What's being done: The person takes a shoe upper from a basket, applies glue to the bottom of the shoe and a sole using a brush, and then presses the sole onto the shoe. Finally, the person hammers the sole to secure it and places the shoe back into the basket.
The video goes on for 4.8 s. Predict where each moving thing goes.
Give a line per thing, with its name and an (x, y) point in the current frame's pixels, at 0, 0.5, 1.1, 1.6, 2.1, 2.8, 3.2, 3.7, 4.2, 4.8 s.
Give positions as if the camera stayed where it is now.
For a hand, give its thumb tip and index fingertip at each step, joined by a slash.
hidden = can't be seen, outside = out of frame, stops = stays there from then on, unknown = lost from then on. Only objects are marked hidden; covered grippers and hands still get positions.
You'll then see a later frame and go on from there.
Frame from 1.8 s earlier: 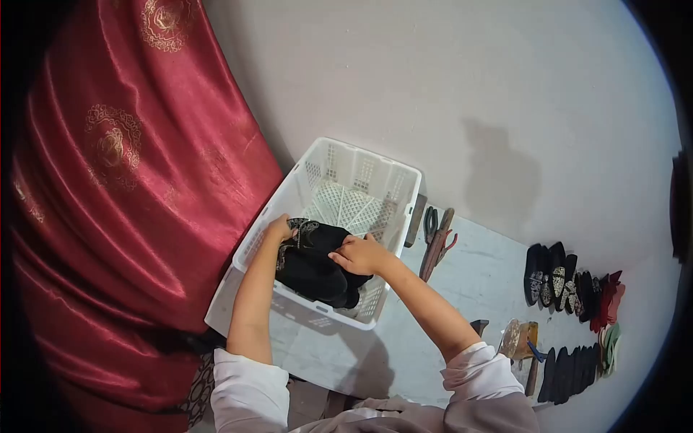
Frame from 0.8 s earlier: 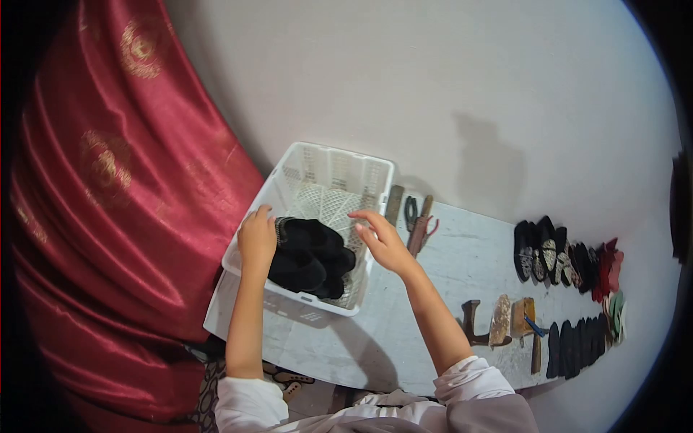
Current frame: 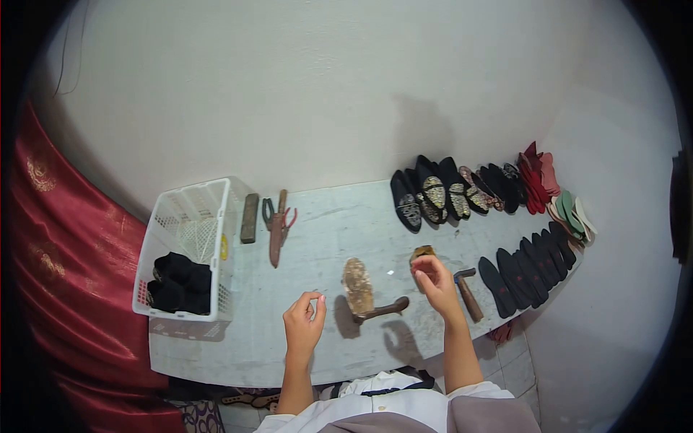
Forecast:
black loafer upper with gold embroidery: (431, 184) (431, 184) (430, 182) (393, 189) (358, 285) (372, 302) (368, 297) (363, 307) stops
left hand: (322, 299)/(318, 301) (378, 294)/(375, 295) (364, 318)/(361, 318) (380, 299)/(354, 282) (349, 316)/(354, 287) (359, 310)/(355, 297) (355, 292)/(343, 279) (343, 310)/(343, 306) (354, 329)/(356, 315) (347, 321)/(352, 316)
right hand: (418, 271)/(415, 265) (438, 213)/(442, 215) (435, 201)/(434, 210) (430, 237)/(437, 228) (407, 313)/(391, 273) (383, 289)/(375, 281) (375, 278)/(371, 279) (377, 298)/(370, 299) (384, 310)/(365, 312) (375, 309)/(371, 308)

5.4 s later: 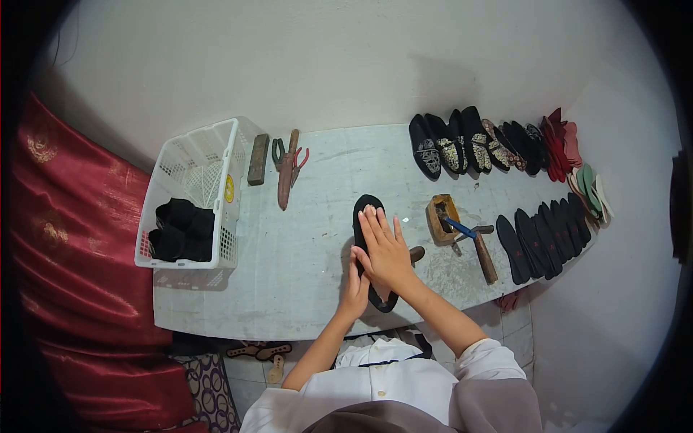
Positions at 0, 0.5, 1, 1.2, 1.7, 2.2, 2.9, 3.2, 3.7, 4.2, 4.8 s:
black loafer upper with gold embroidery: (369, 249) (372, 249) (380, 251) (382, 244) stops
black rubber sole: (512, 249) (512, 249) (512, 249) (512, 249) (516, 244) (510, 248) (498, 244) (430, 252) (381, 254) (362, 253) (373, 253)
left hand: (368, 270)/(353, 247) (368, 271)/(354, 247) (380, 271)/(360, 255) (442, 278)/(437, 262) (504, 276)/(506, 263) (503, 275)/(502, 264) (484, 272)/(484, 251) (430, 270)/(416, 240) (358, 270)/(376, 239) (336, 240)/(383, 235) (348, 240)/(389, 237)
right hand: (354, 249)/(363, 213) (356, 244)/(362, 211) (403, 267)/(401, 243) (454, 258)/(454, 242) (518, 262)/(530, 248) (520, 261)/(524, 253) (512, 245)/(509, 247) (460, 240)/(453, 236) (398, 235)/(386, 233) (456, 222)/(466, 202) (447, 224)/(451, 218)

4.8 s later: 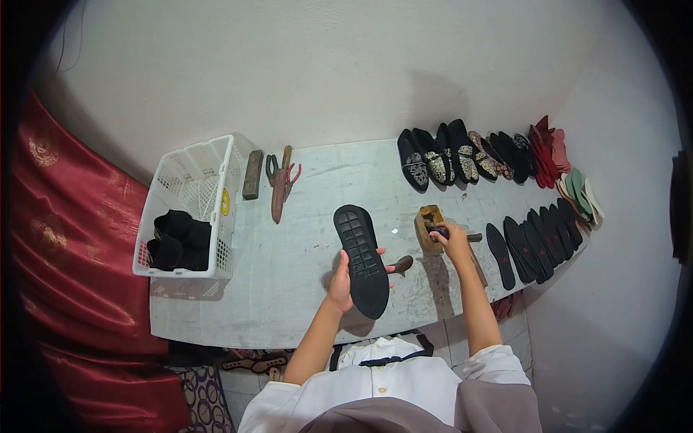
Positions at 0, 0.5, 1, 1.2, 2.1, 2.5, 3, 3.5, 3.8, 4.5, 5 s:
black rubber sole: (362, 261) (352, 263) (352, 266) (340, 261) (336, 258) (344, 262) (335, 263) (337, 265) (337, 264) (325, 261) (334, 263)
blue-handled glue brush: (439, 229) (446, 220) (371, 239) (355, 245) (346, 233) (368, 227) (346, 250) (367, 231) (362, 236) (373, 249) (369, 246)
left hand: (338, 249)/(377, 246) (324, 251)/(376, 249) (324, 257)/(362, 246) (310, 254)/(351, 240) (306, 245)/(358, 246) (315, 249)/(356, 241) (305, 251)/(348, 244) (309, 255)/(357, 252) (304, 256)/(352, 248) (296, 251)/(344, 243) (308, 255)/(346, 245)
right hand: (434, 233)/(438, 227) (453, 225)/(454, 217) (386, 283)/(384, 256) (376, 279)/(368, 254) (365, 271)/(359, 245) (385, 272)/(387, 242) (363, 285)/(354, 270) (381, 261)/(382, 243) (378, 274)/(378, 248) (390, 270)/(386, 251) (392, 274)/(383, 250)

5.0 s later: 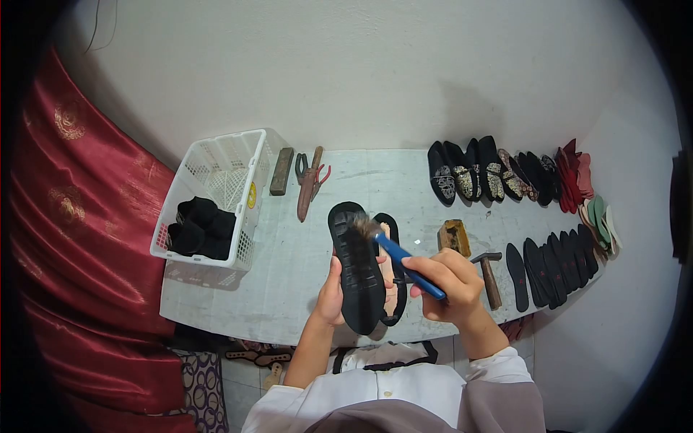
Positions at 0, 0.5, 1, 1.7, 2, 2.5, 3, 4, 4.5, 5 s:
black rubber sole: (357, 267) (346, 261) (339, 257) (327, 258) (333, 265) (322, 259) (312, 254) (308, 255) (305, 258) (326, 252)
blue-handled glue brush: (396, 253) (385, 255) (372, 270) (379, 287) (370, 270) (360, 272) (368, 289) (373, 303) (374, 290) (389, 290)
left hand: (332, 257)/(371, 250) (317, 252)/(360, 241) (306, 247)/(344, 232) (298, 253)/(337, 231) (301, 258)/(339, 234) (288, 249)/(320, 223) (283, 249)/(310, 222) (276, 247)/(302, 223) (271, 250)/(296, 225) (293, 246)/(318, 221)
right hand: (416, 283)/(411, 258) (401, 294)/(401, 266) (388, 301)/(386, 284) (379, 298)/(390, 281) (372, 290)/(385, 271) (365, 294)/(374, 276) (370, 301)/(378, 286) (373, 312)/(381, 295) (377, 315)/(388, 293) (395, 317)/(401, 297)

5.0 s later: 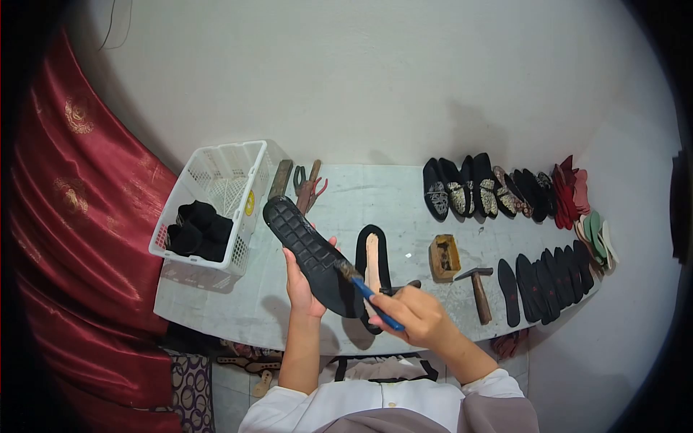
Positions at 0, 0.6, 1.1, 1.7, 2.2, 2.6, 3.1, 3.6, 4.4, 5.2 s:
black rubber sole: (314, 257) (358, 253) (372, 257) (364, 255) (367, 248) (374, 253) (370, 256) (391, 246) (415, 278) (405, 271)
blue-handled glue brush: (367, 292) (443, 271) (456, 300) (479, 249) (463, 228) (456, 243) (448, 242) (464, 215) (440, 209) (443, 283)
left hand: (283, 249)/(308, 228) (325, 249)/(349, 223) (338, 262)/(359, 228) (337, 261)/(328, 237) (358, 251)/(323, 241) (366, 256)/(325, 249) (362, 259)/(324, 257) (312, 286)/(347, 254) (374, 267)/(419, 270) (369, 268)/(402, 258)
right hand: (372, 319)/(378, 299) (445, 294)/(451, 269) (465, 320)/(465, 302) (499, 266)/(490, 250) (464, 240)/(467, 232) (444, 245)/(442, 243) (437, 248)/(434, 246) (451, 219)/(450, 219) (432, 214)/(433, 207) (450, 311)/(456, 300)

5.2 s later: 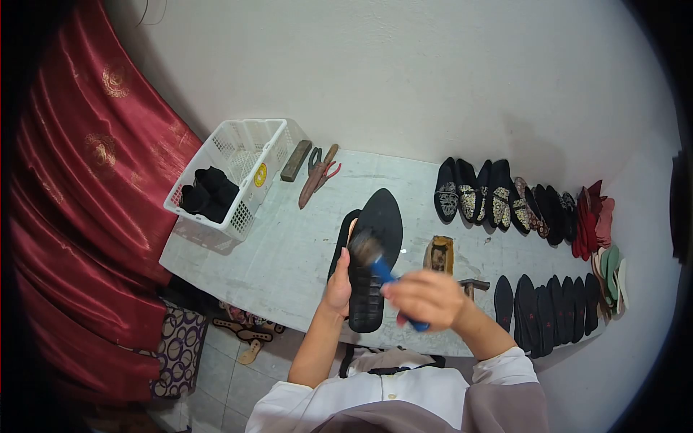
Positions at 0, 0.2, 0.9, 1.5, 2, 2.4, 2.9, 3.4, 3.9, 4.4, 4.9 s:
black rubber sole: (372, 260) (373, 261) (372, 265) (370, 270) (367, 269) (372, 271) (367, 264) (364, 265) (356, 265) (357, 272) (361, 277)
blue-handled glue brush: (387, 276) (412, 239) (402, 248) (409, 247) (403, 258) (425, 240) (419, 231) (407, 249) (382, 285) (408, 244) (433, 238)
left hand: (335, 248)/(374, 246) (339, 249)/(381, 247) (338, 251)/(380, 252) (340, 255)/(379, 254) (332, 257)/(367, 246) (335, 259)/(381, 261) (329, 255)/(375, 258) (330, 251)/(357, 237) (322, 251)/(349, 239) (317, 258)/(367, 266) (330, 265)/(354, 245)
right hand: (391, 308)/(394, 297) (410, 275)/(419, 257) (400, 281)/(406, 267) (407, 282)/(416, 267) (407, 286)/(414, 276) (417, 279)/(426, 265) (421, 258)/(427, 243) (401, 281)/(408, 267) (390, 312)/(390, 301) (406, 273)/(413, 258) (448, 243)/(451, 232)

